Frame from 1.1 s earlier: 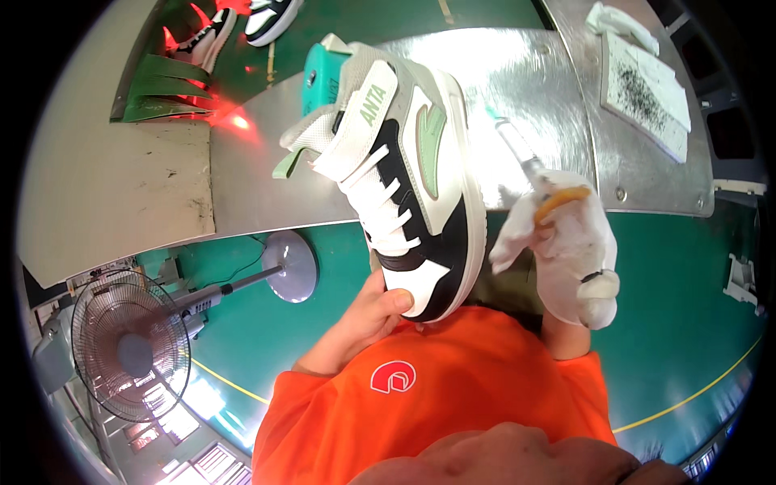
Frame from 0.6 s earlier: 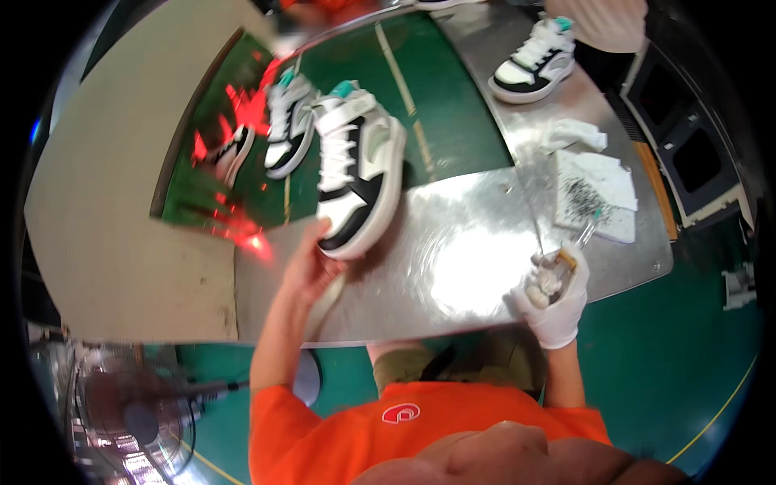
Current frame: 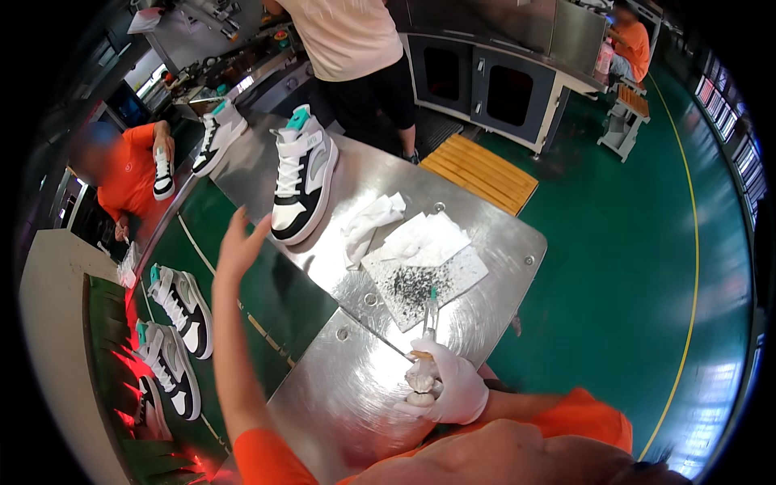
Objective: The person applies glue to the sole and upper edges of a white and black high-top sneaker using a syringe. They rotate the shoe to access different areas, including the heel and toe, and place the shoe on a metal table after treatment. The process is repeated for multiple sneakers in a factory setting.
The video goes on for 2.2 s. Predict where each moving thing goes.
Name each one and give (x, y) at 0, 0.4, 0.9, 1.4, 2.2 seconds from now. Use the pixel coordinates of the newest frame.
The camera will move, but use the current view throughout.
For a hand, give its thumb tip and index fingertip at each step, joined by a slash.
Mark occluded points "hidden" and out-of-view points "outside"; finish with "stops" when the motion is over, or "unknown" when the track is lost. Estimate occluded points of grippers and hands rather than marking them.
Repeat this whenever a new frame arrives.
glue syringe with teal tip: (430, 321) (458, 320) (451, 312) (468, 308) (463, 309)
left hand: (269, 219)/(243, 206) (325, 183)/(292, 174) (321, 216)/(298, 195) (220, 348)/(184, 326) (226, 331)/(193, 316)
right hand: (401, 407)/(412, 346) (422, 399)/(439, 353) (423, 388)/(441, 329) (451, 381)/(464, 323) (453, 376)/(462, 317)

